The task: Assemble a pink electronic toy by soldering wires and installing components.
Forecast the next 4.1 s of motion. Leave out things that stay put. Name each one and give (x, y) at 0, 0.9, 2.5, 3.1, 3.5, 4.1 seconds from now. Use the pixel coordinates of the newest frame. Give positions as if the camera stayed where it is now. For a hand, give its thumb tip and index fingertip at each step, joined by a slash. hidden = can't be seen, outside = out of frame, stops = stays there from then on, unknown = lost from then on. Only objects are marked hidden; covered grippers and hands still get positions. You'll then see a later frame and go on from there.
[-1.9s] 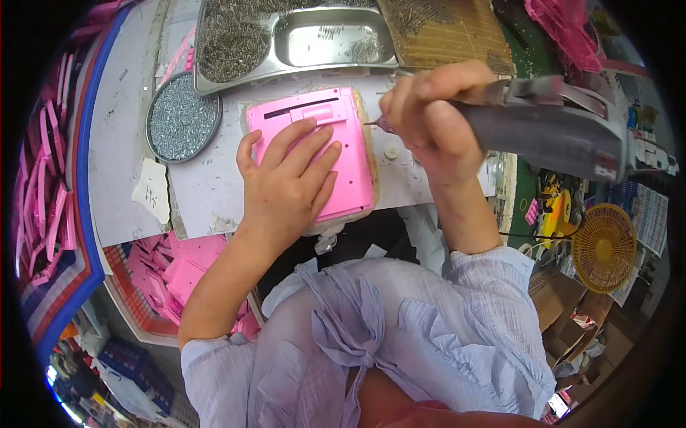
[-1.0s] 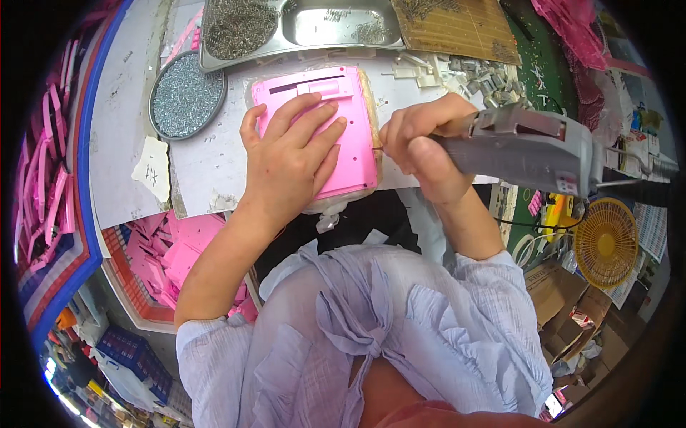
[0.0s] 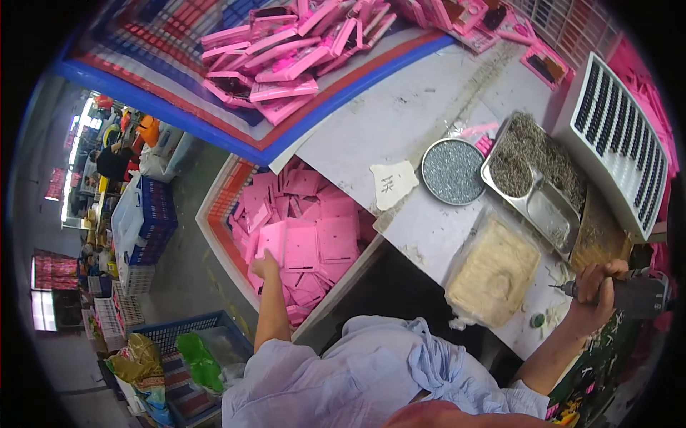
grey electric screwdriver: (630, 294) (625, 307) (604, 218) stops
open pink toy shell with circuit board: hidden outside (496, 270) stops
left hand: (259, 251)/(248, 257) (257, 9)/(250, 10) (467, 287)/(478, 273) (453, 365)/(466, 353) (449, 330)/(467, 329) (418, 312)/(425, 307)
right hand: (605, 281)/(606, 263) (607, 296)/(614, 275) (516, 273)/(525, 272) (475, 352)/(483, 331) (478, 328)/(486, 312) (442, 303)/(454, 295)

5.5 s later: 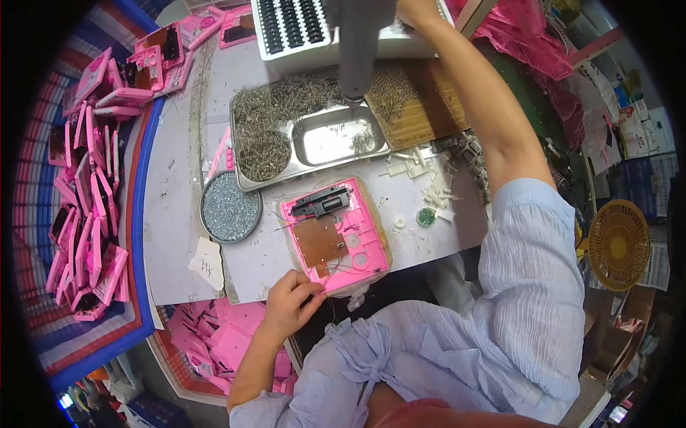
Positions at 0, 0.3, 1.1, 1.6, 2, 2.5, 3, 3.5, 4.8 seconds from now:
white plastic latch piece: hidden hidden hidden hidden (422, 192) (374, 262) (394, 262) (415, 241) (360, 239)
left hand: (322, 297)/(319, 289) (322, 300)/(317, 292) (323, 298)/(318, 289) (315, 263)/(313, 252) (326, 140)/(321, 133) (327, 260)/(328, 249) (352, 254)/(350, 243) (361, 235)/(356, 230) (325, 243)/(321, 246)
right hand: outside outside (368, 267)/(363, 257) (399, 183)/(397, 178) (423, 204)/(421, 191) (384, 274)/(375, 252) (397, 275)/(393, 253) (413, 257)/(416, 232) (381, 240)/(380, 218)

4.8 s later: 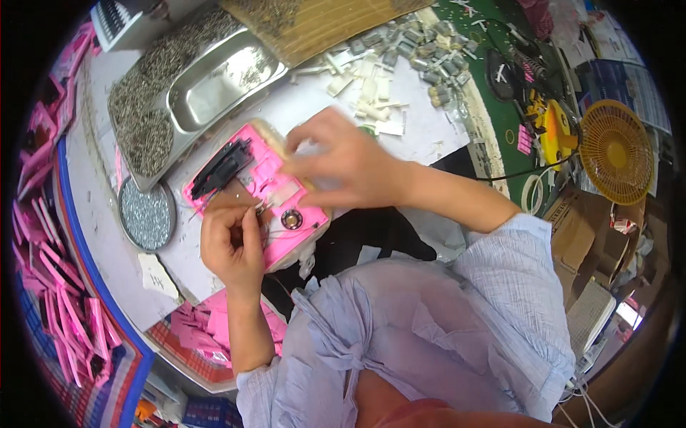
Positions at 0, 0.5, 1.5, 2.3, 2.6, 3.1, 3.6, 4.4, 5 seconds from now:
silver-grey plastic button piece: hidden (410, 83) (400, 114) (388, 121) (373, 134) (353, 151) (336, 127) (384, 112) (333, 181)
left hand: (248, 210)/(245, 215) (248, 213)/(241, 208) (307, 30)/(311, 22) outside (283, 168)/(288, 159) (304, 237)/(303, 222) (253, 225)/(248, 219) (312, 164)/(313, 164) (304, 220)/(298, 202)
right hand: (312, 184)/(301, 158) (402, 91)/(405, 77) (391, 138)/(389, 98) (395, 139)/(382, 109) (382, 142)/(362, 121) (360, 175)/(335, 141) (340, 142)/(317, 109) (387, 134)/(367, 91) (341, 203)/(309, 164)

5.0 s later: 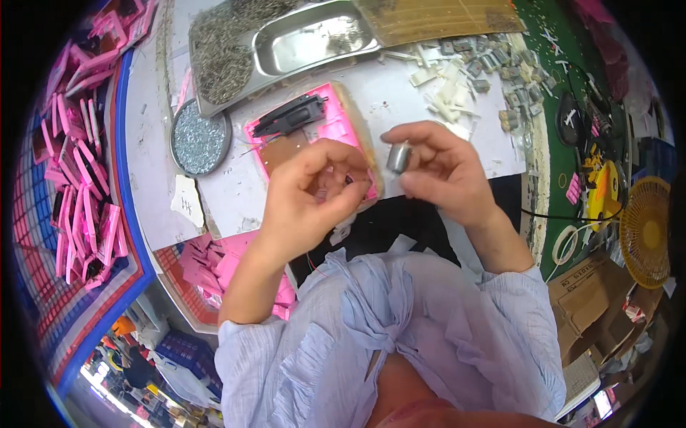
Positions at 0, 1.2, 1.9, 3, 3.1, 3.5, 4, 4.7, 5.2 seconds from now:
silver-grey plastic button piece: (399, 158) (365, 184) (348, 199) (360, 190) (374, 177) (372, 129) (345, 131) (341, 130) hidden
left hand: (359, 186)/(359, 168) (343, 198)/(332, 186) (339, 205)/(334, 194) (342, 205)/(335, 194) (337, 197)/(325, 180) (340, 184)/(340, 173) (287, 172)/(276, 164) (290, 175)/(280, 174) (282, 168)/(274, 164)
right hand: (400, 181)/(381, 136) (370, 197)/(353, 173) (366, 205)/(349, 194) (364, 200)/(357, 180) (377, 187)/(370, 163) (369, 144)/(368, 117) (349, 138)/(346, 119) (349, 127)/(339, 110) (289, 147)/(278, 142)

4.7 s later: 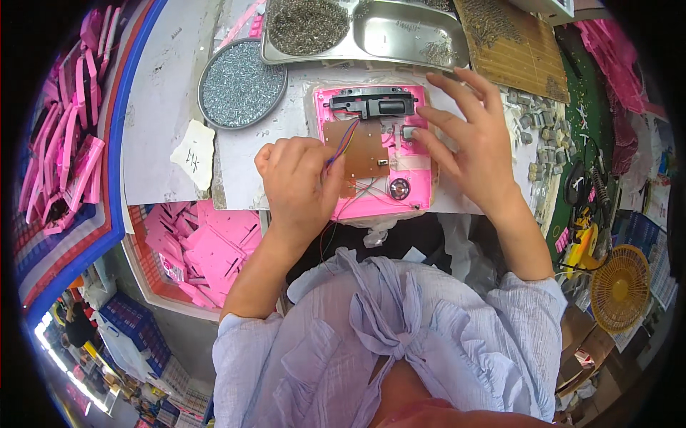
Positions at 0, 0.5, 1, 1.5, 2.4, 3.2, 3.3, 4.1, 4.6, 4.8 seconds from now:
open pink toy shell with circuit board: (373, 152) (373, 152) (373, 152) (373, 152) (373, 152) (373, 152) (373, 152) (396, 154) (385, 150) (385, 149)
black soldering iron: hidden hidden hidden (606, 199) (606, 199) (606, 199) (606, 199) (599, 224) (541, 192) (501, 182)
left hand: (340, 160)/(333, 156) (336, 151)/(330, 143) (350, 159)/(343, 161) (372, 129)/(373, 114) (385, 132)/(384, 123) (380, 137)/(379, 130) (382, 137)/(381, 131) (392, 135)/(394, 126) (397, 139)/(398, 129) (397, 139)/(397, 129)
right hand: (423, 135)/(422, 115) (354, 132)/(345, 121) (365, 131)/(356, 109) (396, 145)/(401, 132) (412, 140)/(420, 133) (399, 143)/(405, 134) (397, 143)/(404, 133) (610, 235)/(608, 227) (552, 222)/(550, 196) (470, 202)/(488, 184)

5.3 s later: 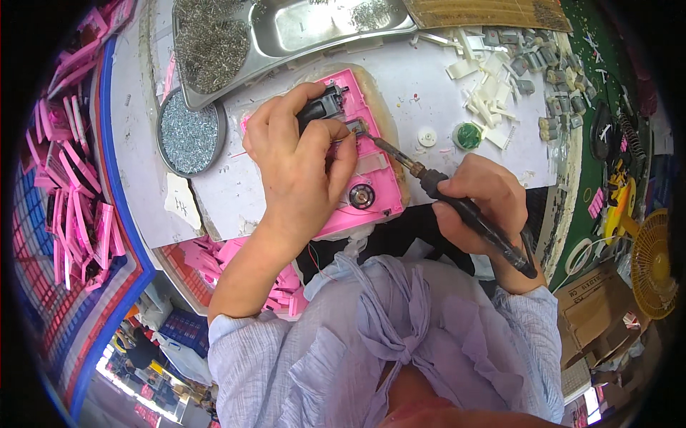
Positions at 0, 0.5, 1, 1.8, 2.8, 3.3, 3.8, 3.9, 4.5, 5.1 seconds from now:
black soldering iron: (445, 193) (439, 191) (443, 196) (446, 179) (435, 183) (445, 186) (437, 186) (443, 184) stops
right hand: (434, 200)/(446, 183) (431, 198)/(442, 181) (435, 199)/(445, 183) (437, 184)/(449, 167) (425, 186)/(431, 175) (433, 186)/(441, 173) (424, 182)/(430, 174) (430, 183)/(436, 175) (430, 183)/(436, 174) (429, 179)/(432, 166)

